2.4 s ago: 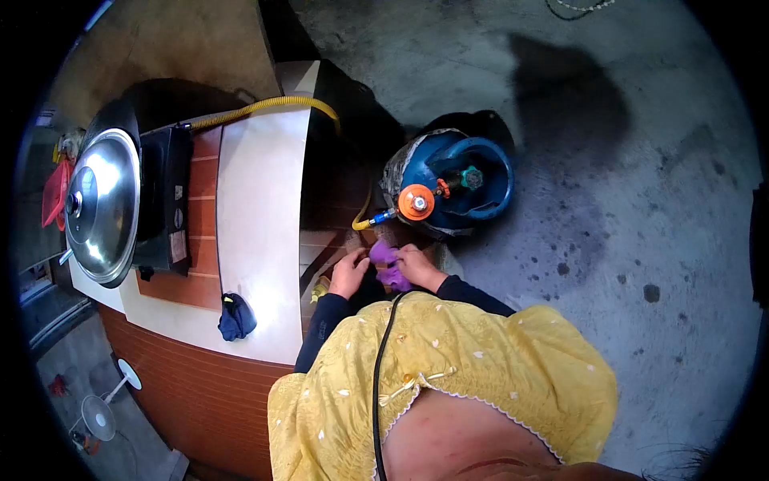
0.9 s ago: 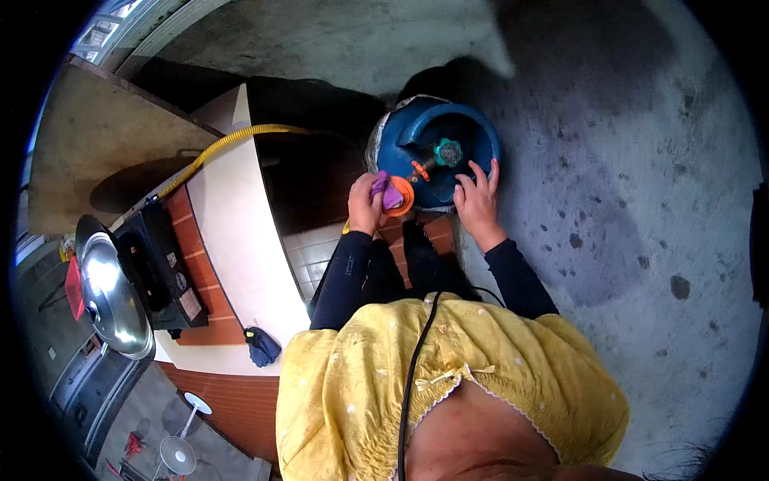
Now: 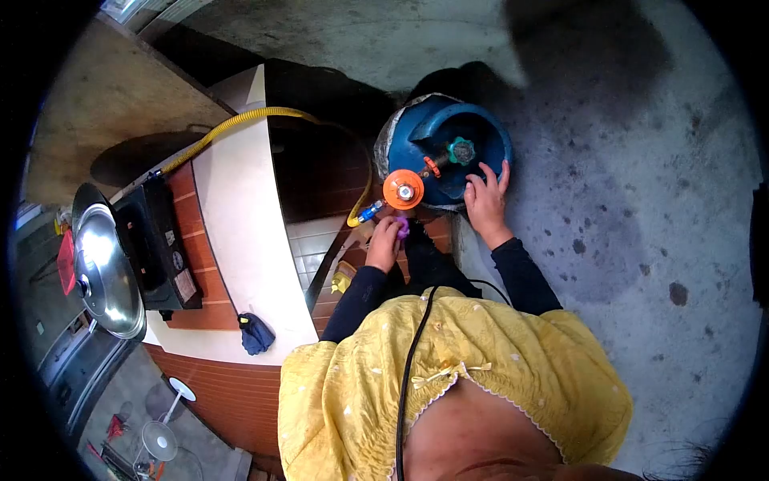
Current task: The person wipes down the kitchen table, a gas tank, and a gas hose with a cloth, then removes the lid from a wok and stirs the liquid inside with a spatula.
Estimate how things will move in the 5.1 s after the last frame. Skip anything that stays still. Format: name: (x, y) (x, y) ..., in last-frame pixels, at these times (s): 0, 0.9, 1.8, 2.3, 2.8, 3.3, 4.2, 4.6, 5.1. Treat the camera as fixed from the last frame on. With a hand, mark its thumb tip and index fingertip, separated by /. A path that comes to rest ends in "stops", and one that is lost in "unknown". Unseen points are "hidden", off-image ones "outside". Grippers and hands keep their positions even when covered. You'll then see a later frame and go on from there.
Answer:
purple cloth: (402, 226) (407, 201) (411, 170) (365, 162) (384, 178) (390, 185) (352, 221) (326, 191) (302, 210)
yellow corrugated gas hose: (306, 115) (306, 115) (306, 115) (306, 115) (306, 115) (306, 115) (301, 102) (288, 105) (278, 109)
left hand: (395, 238)/(397, 220) (419, 213)/(422, 200) (408, 185)/(415, 167) (368, 166)/(369, 159) (386, 179)/(384, 170) (379, 185)/(375, 173) (351, 210)/(356, 210) (337, 216)/(332, 205) (335, 233)/(332, 217)
right hand: (471, 185)/(472, 176) (472, 185)/(472, 177) (471, 186)/(473, 179) (472, 186)/(472, 178) (470, 186)/(470, 181) (468, 187)/(469, 180) (349, 220)/(349, 203) (326, 178)/(320, 169) (301, 223)/(300, 207)

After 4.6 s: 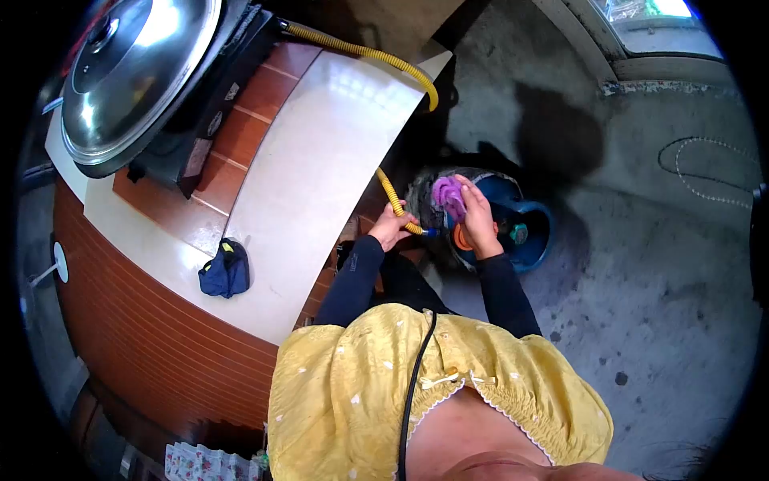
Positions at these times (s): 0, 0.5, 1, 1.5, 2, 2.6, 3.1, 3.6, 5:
purple cloth: (448, 196) (391, 189) (427, 202) (462, 206) (437, 215) (472, 244) (412, 255) (438, 250) (391, 240)
yellow corrugated gas hose: (433, 99) (432, 96) (434, 108) (448, 117) (466, 144) (464, 159) (456, 159) (455, 157) (410, 194)
left hand: (410, 216)/(405, 203) (404, 230)/(409, 215) (406, 195)/(415, 201) (439, 211)/(446, 196) (416, 221)/(423, 202) (444, 260)/(455, 251) (403, 212)/(431, 216) (413, 187)/(436, 182) (349, 203)/(354, 225)
right hand: (462, 188)/(456, 177) (385, 199)/(386, 185) (413, 212)/(415, 191) (471, 195)/(451, 190) (434, 201)/(416, 200) (491, 243)/(479, 225) (400, 284)/(402, 274) (440, 252)/(446, 237) (397, 255)/(400, 240)

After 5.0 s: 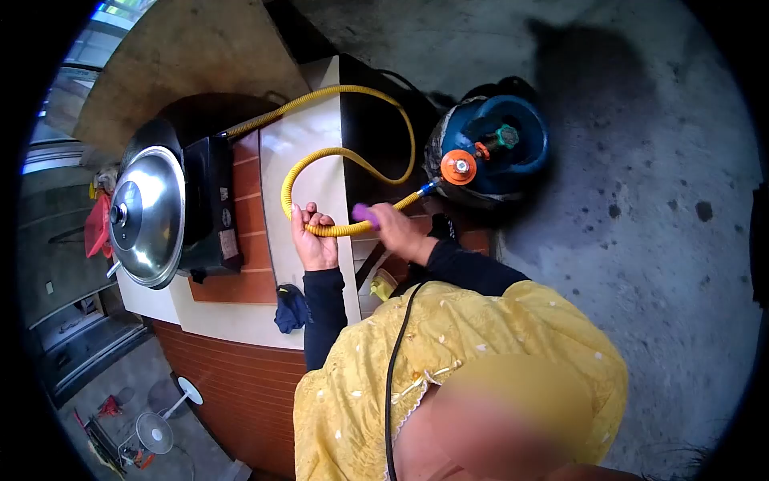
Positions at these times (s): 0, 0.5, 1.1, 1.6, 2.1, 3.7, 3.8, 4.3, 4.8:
purple cloth: (364, 214) (368, 229) (339, 246) (320, 213) (318, 214) (278, 126) (290, 176) (298, 83) (301, 95)
yellow corrugated gas hose: (375, 172) (366, 174) (337, 172) (320, 178) (320, 164) (238, 130) (224, 107) (260, 112) (247, 110)
left hand: (289, 207)/(301, 218) (296, 240)/(307, 248) (287, 251)/(309, 238) (304, 233)/(313, 217) (344, 232)/(343, 226) (345, 207)/(342, 211) (327, 190)/(326, 189) (342, 168)/(334, 176) (342, 166)/(335, 173)
right hand: (379, 222)/(369, 209) (374, 238)/(364, 228) (342, 255)/(337, 240) (313, 201)/(319, 193) (311, 204)/(306, 202) (274, 147)/(257, 129) (287, 180)/(272, 143) (292, 88)/(285, 88) (294, 104)/(292, 105)

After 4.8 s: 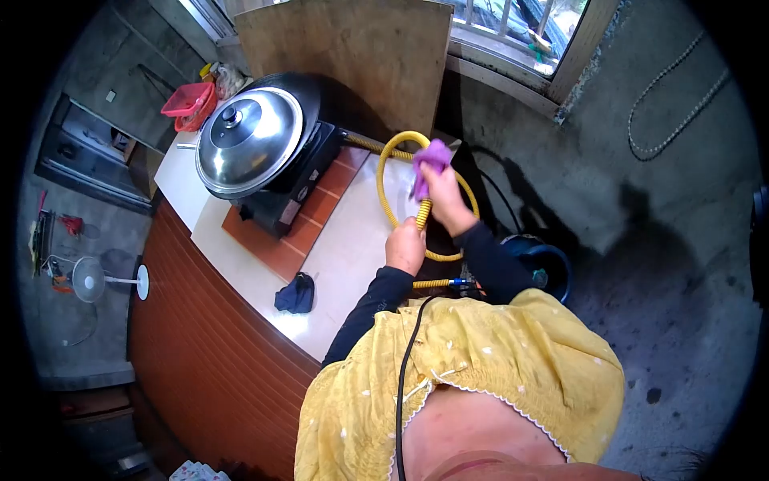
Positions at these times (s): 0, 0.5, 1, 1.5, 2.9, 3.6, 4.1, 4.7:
purple cloth: (431, 164) (412, 192) (397, 191) (447, 155) (412, 244) (397, 216) (413, 187) (416, 193)
yellow corrugated gas hose: (392, 144) (389, 146) (396, 233) (429, 200) (399, 297) (381, 272) (391, 274) (395, 281)
left hand: (423, 229)/(414, 230) (411, 228)/(407, 228) (388, 276)/(381, 277) (379, 312)/(371, 312) (409, 321)/(405, 306) (378, 323)/(374, 319) (389, 316)/(387, 322) (393, 334)/(389, 337)
right hand: (424, 167)/(420, 165) (408, 191)/(405, 186) (400, 181)/(387, 183) (453, 148)/(440, 147) (405, 248)/(398, 248) (393, 215)/(387, 217) (404, 184)/(397, 189) (403, 190)/(397, 194)

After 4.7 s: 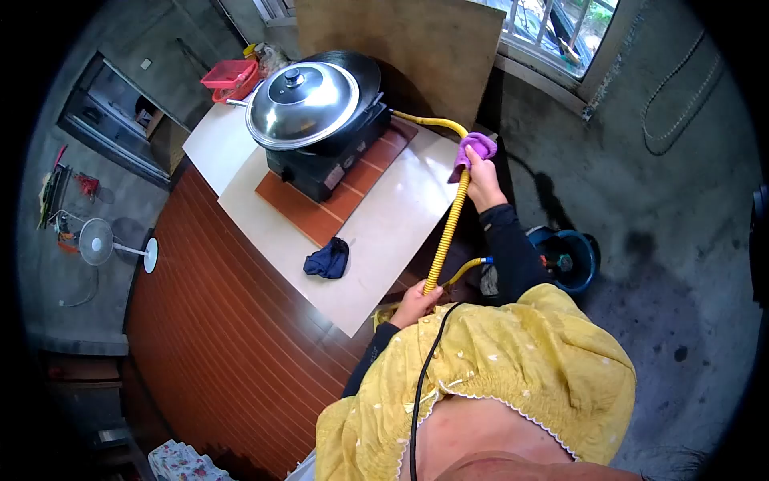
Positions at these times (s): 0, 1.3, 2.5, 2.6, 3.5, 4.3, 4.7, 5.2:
purple cloth: (473, 153) (395, 99) (361, 74) (352, 71) (372, 102) (466, 197) (456, 151) (405, 232)
yellow corrugated gas hose: (448, 231) (388, 172) (400, 241) (396, 247) (417, 233) (408, 222) (402, 230) (417, 213)
left hand: (439, 286)/(434, 290) (341, 264)/(353, 274) (385, 253)/(383, 262) (382, 258)/(381, 267) (382, 258)/(381, 267) (384, 256)/(382, 266) (390, 258)/(387, 268) (414, 255)/(413, 256)
right hand: (462, 149)/(456, 152) (403, 103)/(401, 94) (362, 78)/(361, 68) (354, 75)/(351, 67) (376, 105)/(376, 108) (468, 191)/(470, 192) (464, 160)/(458, 154) (402, 237)/(404, 231)

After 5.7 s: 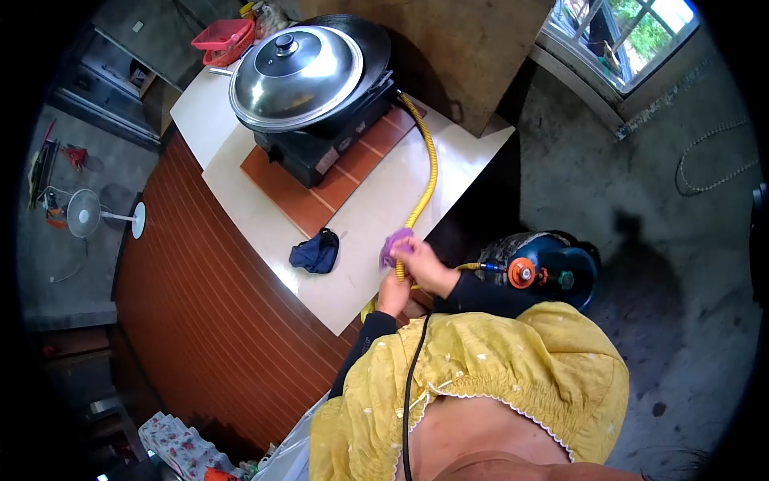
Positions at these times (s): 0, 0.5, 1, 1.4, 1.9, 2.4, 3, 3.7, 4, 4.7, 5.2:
purple cloth: (395, 247) (423, 159) (411, 180) (408, 108) (415, 129) (436, 177) (421, 134) (408, 113) (442, 196) (428, 170) (488, 143)
yellow corrugated gas hose: (412, 220) (411, 247) (410, 223) (423, 219) (434, 201) (443, 202) (447, 203) (441, 208) (439, 177) (437, 208) (440, 200)
left hand: (411, 273)/(407, 272) (412, 293)/(404, 294) (416, 256)/(413, 262) (420, 275)/(417, 277) (435, 228)/(437, 236) (442, 226)/(443, 234) (448, 226)/(447, 234) (449, 235)/(447, 239) (454, 235)/(452, 239) (443, 234)/(442, 238) (441, 233)/(439, 235)
right hand: (396, 244)/(397, 239) (419, 154)/(420, 152) (409, 174)/(408, 172) (403, 109)/(403, 104) (409, 130)/(410, 129) (432, 177)/(430, 174) (424, 147)/(421, 145) (411, 119)/(407, 117) (439, 198)/(436, 198) (428, 175)/(423, 172) (482, 155)/(483, 147)

